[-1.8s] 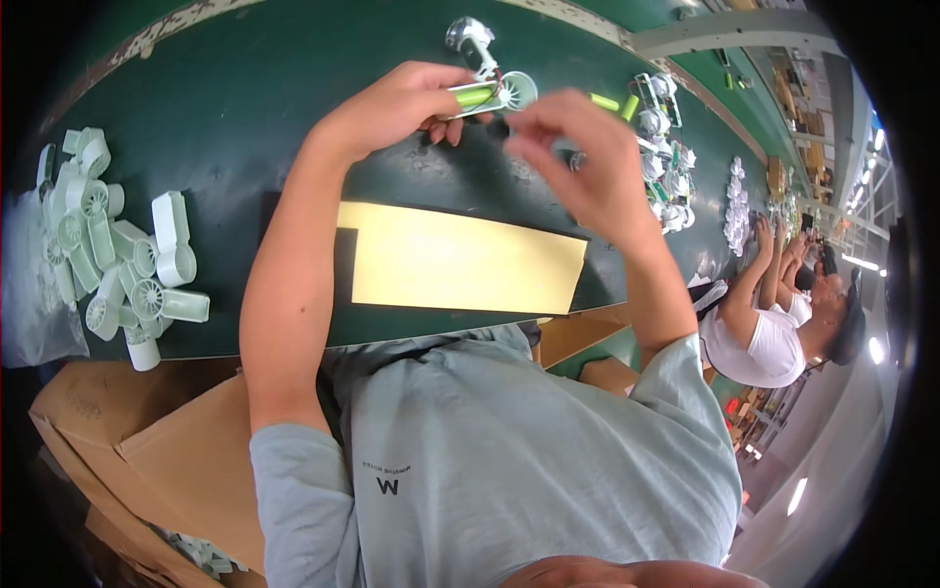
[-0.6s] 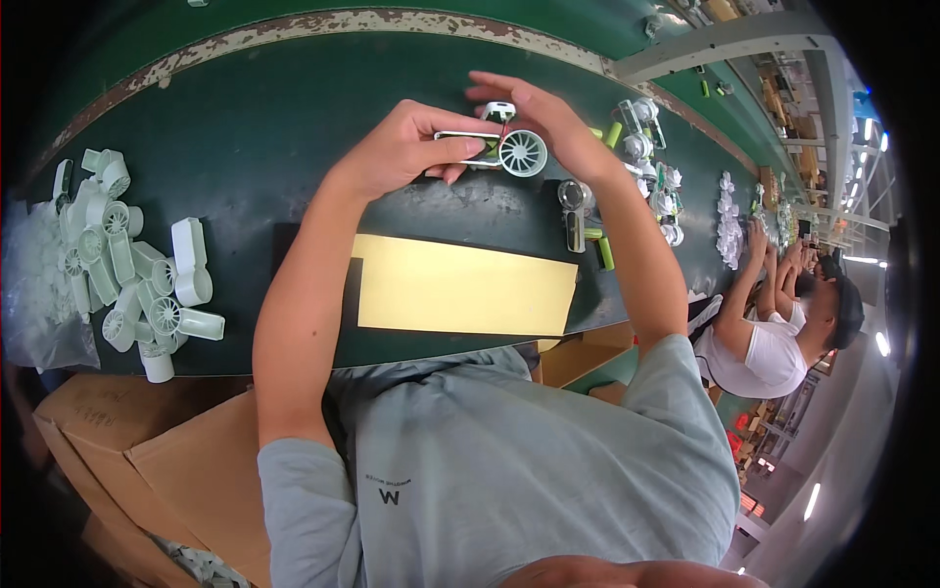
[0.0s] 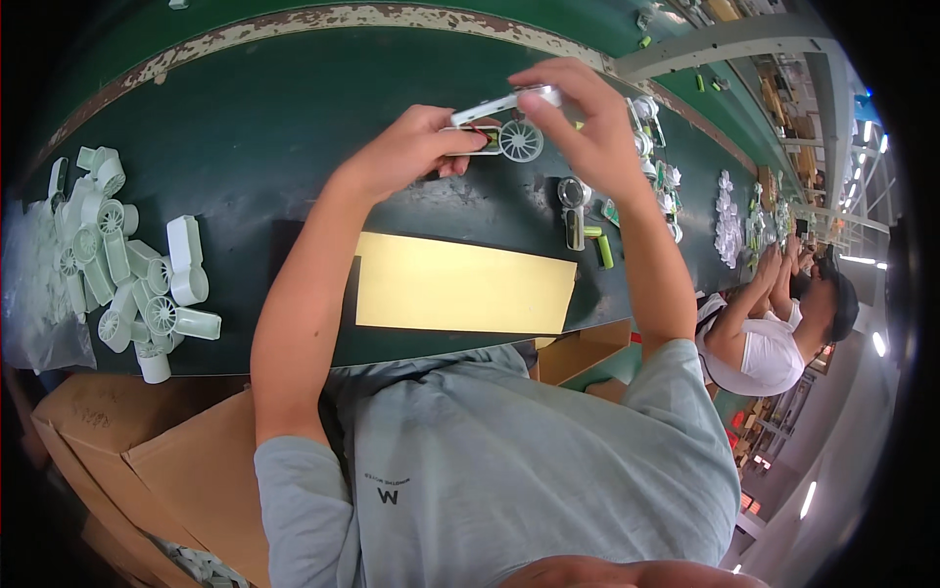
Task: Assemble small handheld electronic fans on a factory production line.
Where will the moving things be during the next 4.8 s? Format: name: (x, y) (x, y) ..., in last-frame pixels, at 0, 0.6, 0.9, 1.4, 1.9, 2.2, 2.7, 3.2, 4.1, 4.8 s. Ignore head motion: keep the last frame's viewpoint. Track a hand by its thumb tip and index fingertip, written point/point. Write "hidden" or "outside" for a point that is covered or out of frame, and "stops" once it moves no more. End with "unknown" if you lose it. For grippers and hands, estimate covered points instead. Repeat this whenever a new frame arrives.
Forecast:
silver fan cover with motor: (505, 103) (499, 103) (486, 96) (476, 95) (475, 95) (473, 94) (487, 107) (485, 105) (486, 103) (493, 110)
left hand: (486, 142)/(492, 138) (503, 149)/(496, 130) (501, 121)/(480, 94) (495, 115)/(480, 98) (484, 113)/(474, 99) (485, 113)/(476, 95) (503, 128)/(483, 96) (500, 127)/(480, 107) (500, 127)/(488, 104) (499, 143)/(491, 106)
right hand: (529, 99)/(525, 80) (517, 101)/(513, 90) (509, 88)/(501, 78) (498, 86)/(497, 68) (491, 89)/(492, 76) (497, 86)/(496, 76) (501, 90)/(505, 74) (494, 77)/(499, 83) (519, 87)/(511, 81) (525, 111)/(517, 97)

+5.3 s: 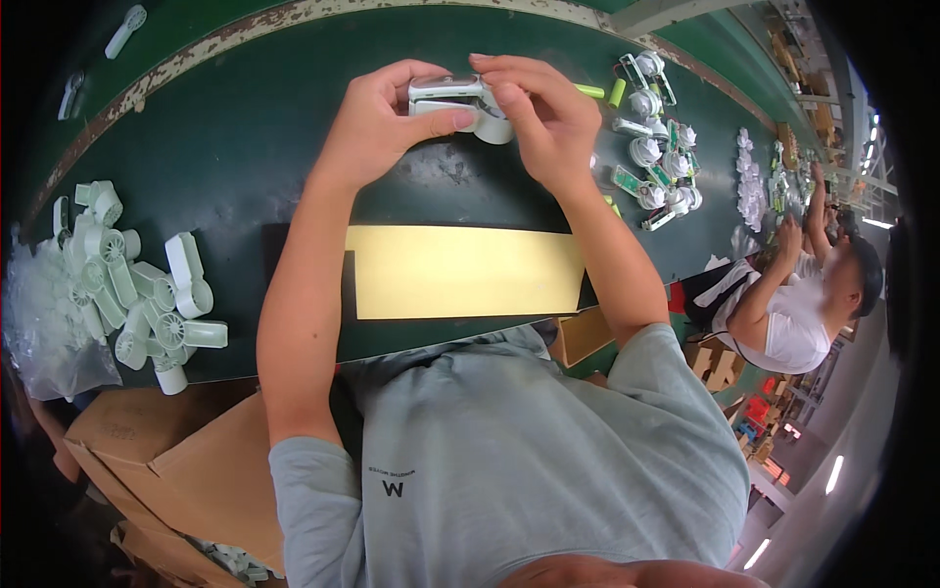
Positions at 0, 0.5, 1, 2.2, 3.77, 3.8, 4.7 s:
mint fan housing with grille: (467, 118) (466, 125) (460, 116) (450, 108) (506, 141) (506, 140) (505, 149)
silver fan cover with motor: (457, 90) (458, 93) (463, 94) (454, 86) hidden hidden (524, 122)
left hand: (466, 119)/(455, 85) (460, 130)/(453, 86) (458, 123)/(446, 82) (453, 109)/(443, 68) (508, 170)/(502, 121) (509, 171)/(504, 119) (489, 116)/(500, 177)
right hand: (496, 84)/(489, 72) (494, 103)/(496, 87) (507, 112)/(497, 79) (500, 112)/(488, 70) (566, 93)/(523, 112) (570, 96)/(525, 111) (559, 109)/(530, 104)

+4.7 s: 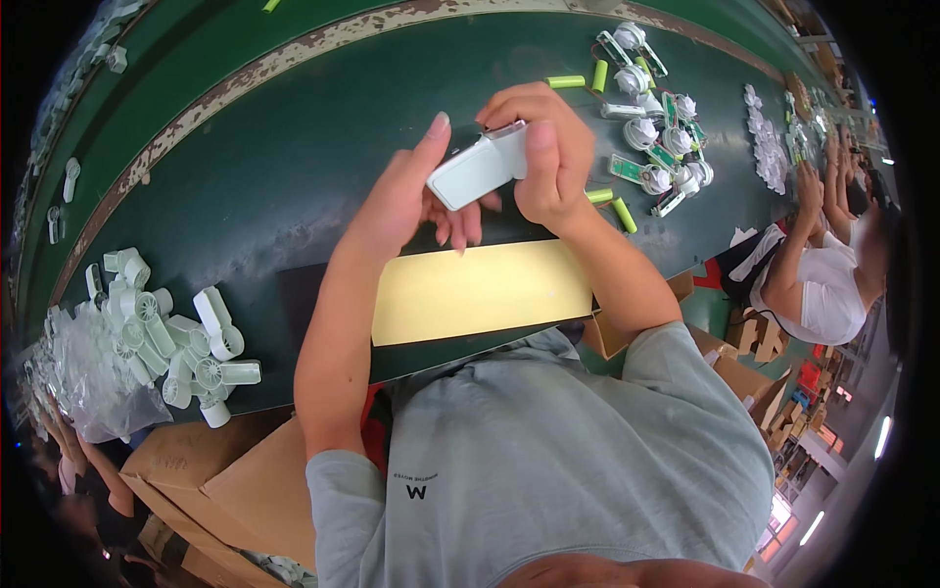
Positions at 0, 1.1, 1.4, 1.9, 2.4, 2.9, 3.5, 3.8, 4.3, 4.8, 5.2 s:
mint fan housing with grille: (477, 169) (495, 175) (467, 143) (499, 166) (481, 152) (404, 119) (399, 103) outside stops
silver fan cover with motor: (492, 137) (476, 153) (485, 165) (464, 143) (444, 123) (425, 104) (420, 87) outside hidden hidden hidden
mint fan housing with grille: (219, 322) (219, 322) (219, 322) (219, 322) (219, 322) (219, 322) (219, 322) (219, 322) (219, 322) (225, 313) (234, 290)
silver fan cover with motor: hidden hidden hidden hidden hidden hidden (576, 184) (576, 184) (561, 168) (529, 122) (525, 119)
green wired battery: hidden hidden hidden hidden hidden hidden hidden hidden hidden (463, 168) (458, 142)
left hand: (456, 138)/(485, 193) (503, 195)/(492, 139) (478, 168)/(472, 122) (506, 201)/(484, 147) (498, 179)/(482, 132) (413, 127)/(430, 107) (395, 106)/(413, 82) (369, 90)/(364, 76) (377, 80)/(357, 69) (227, 251)/(204, 232) (244, 240)/(210, 223)
right hand: (521, 118)/(493, 118) (549, 129)/(514, 132) (529, 117)/(501, 92) (561, 104)/(512, 126) (546, 82)/(504, 108) (475, 58)/(429, 60) (449, 44)/(424, 46) outside/(441, 4) (567, 181)/(560, 138) (533, 98)/(532, 89) (543, 109)/(518, 84)

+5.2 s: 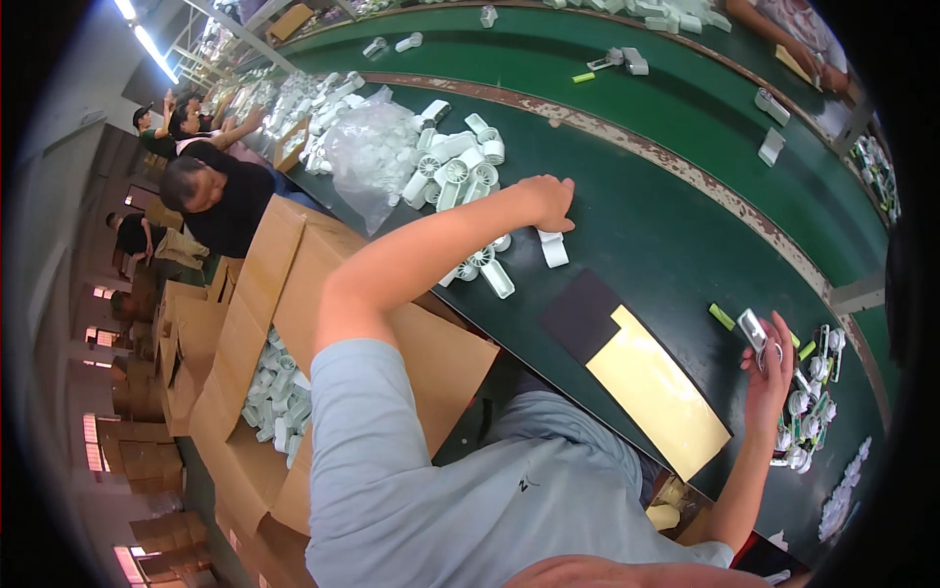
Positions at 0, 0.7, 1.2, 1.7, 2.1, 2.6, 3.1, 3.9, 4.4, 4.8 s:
mint fan housing with grille: (551, 243) (712, 195) (726, 242) (722, 257) (728, 265) (728, 273) (726, 285) (710, 237) (717, 246) (721, 279)
silver fan cover with motor: (759, 337) (775, 298) (765, 315) (758, 274) (763, 286) (762, 292) (757, 307) (710, 246) stops
green wired battery: (721, 316) (739, 289) (729, 305) (706, 275) (710, 287) (709, 284) (715, 292) hidden hidden (721, 282)
small black foam pad: hidden hidden hidden hidden hidden hidden hidden hidden (626, 364) (646, 374)
left hand: (570, 228)/(556, 194) (707, 186)/(710, 190) (724, 256)/(732, 240) (711, 229)/(740, 274) (719, 253)/(733, 285) (718, 269)/(730, 291) (719, 294)/(736, 290) (719, 229)/(729, 243) (725, 245)/(730, 255) (721, 282)/(725, 297)
right hand: (772, 339)/(771, 315) (777, 319)/(780, 297) (777, 331)/(777, 313) (766, 305)/(773, 283) (752, 312)/(772, 290) (754, 317)/(769, 297) (756, 324)/(767, 303) (610, 348)/(618, 330) (635, 368)/(641, 359) (649, 387)/(658, 365)

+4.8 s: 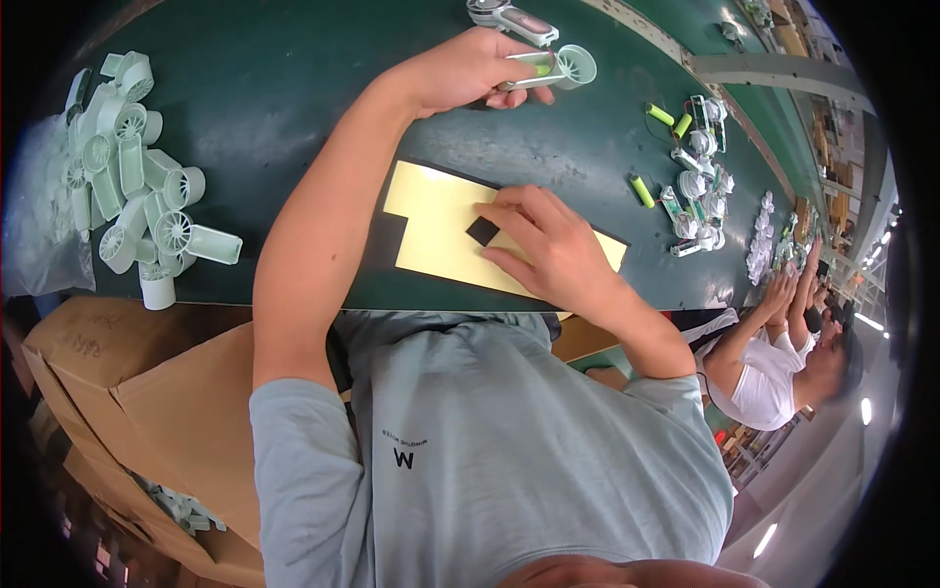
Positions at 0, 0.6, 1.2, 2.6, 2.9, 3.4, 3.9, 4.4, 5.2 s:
mint fan housing with grille: (552, 69) (535, 83) (517, 88) (559, 93) (566, 88) (560, 96) (563, 97) (558, 88) (549, 78)
silver fan cover with motor: (513, 21) (513, 21) (513, 21) (596, 62) (586, 63) (576, 64) (572, 71) (575, 65) (566, 66)
green wired battery: (540, 69) (522, 81) hidden (519, 81) (525, 75) hidden hidden hidden hidden
small black foam pad: (483, 229) (550, 82) (526, 75) (538, 85) (547, 80) hidden hidden hidden hidden
left hand: (543, 70)/(552, 86) (521, 77)/(542, 93) (522, 80)/(535, 100) (560, 101)/(563, 104) (572, 106)/(563, 94) (564, 114)/(554, 88) (562, 112)/(557, 66) (560, 107)/(545, 75) (556, 102)/(555, 60)
right hand: (494, 241)/(494, 212) (575, 102)/(570, 82) (552, 87)/(545, 77) (612, 84)/(604, 51) (601, 94)/(600, 57) (598, 89)/(591, 55) (596, 103)/(588, 66) (594, 106)/(593, 71) (588, 93)/(581, 58)

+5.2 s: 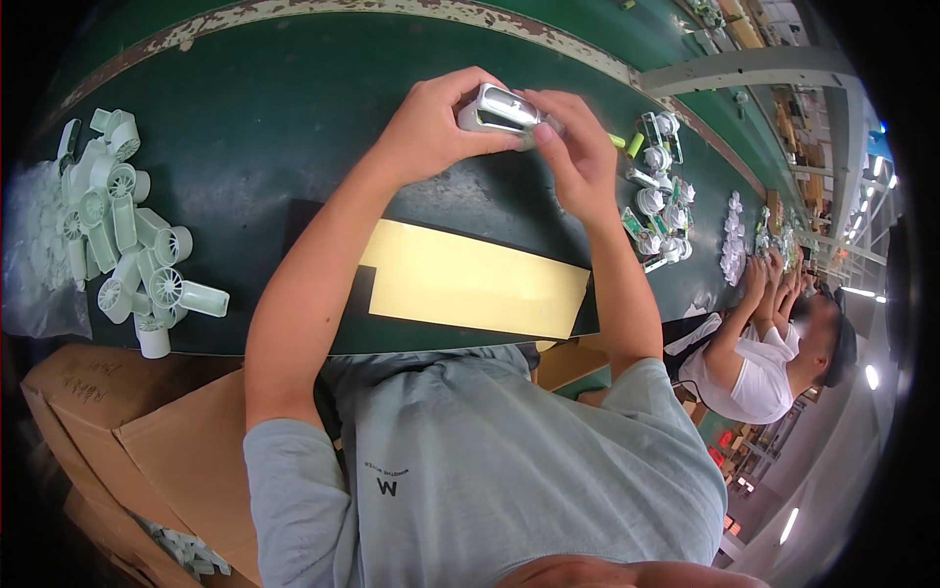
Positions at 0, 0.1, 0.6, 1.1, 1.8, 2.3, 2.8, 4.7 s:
mint fan housing with grille: (499, 121) (494, 118) (496, 120) (498, 123) (538, 139) (545, 157) (550, 164) (555, 185)
silver fan cover with motor: (511, 109) (507, 104) (511, 109) (516, 115) (539, 162) (540, 178) (544, 184) hidden
left hand: (509, 142)/(504, 102) (507, 141)/(502, 99) (509, 139)/(504, 99) (516, 141)/(503, 106) (539, 173)/(530, 129) (540, 192)/(541, 144) (542, 194)/(553, 143) (540, 203)/(550, 161)
right hand: (536, 130)/(528, 97) (540, 125)/(527, 95) (541, 126)/(525, 99) (543, 127)/(527, 102) (598, 125)/(552, 122) (615, 139)/(564, 133) (618, 149)/(571, 139) (616, 150)/(569, 158)

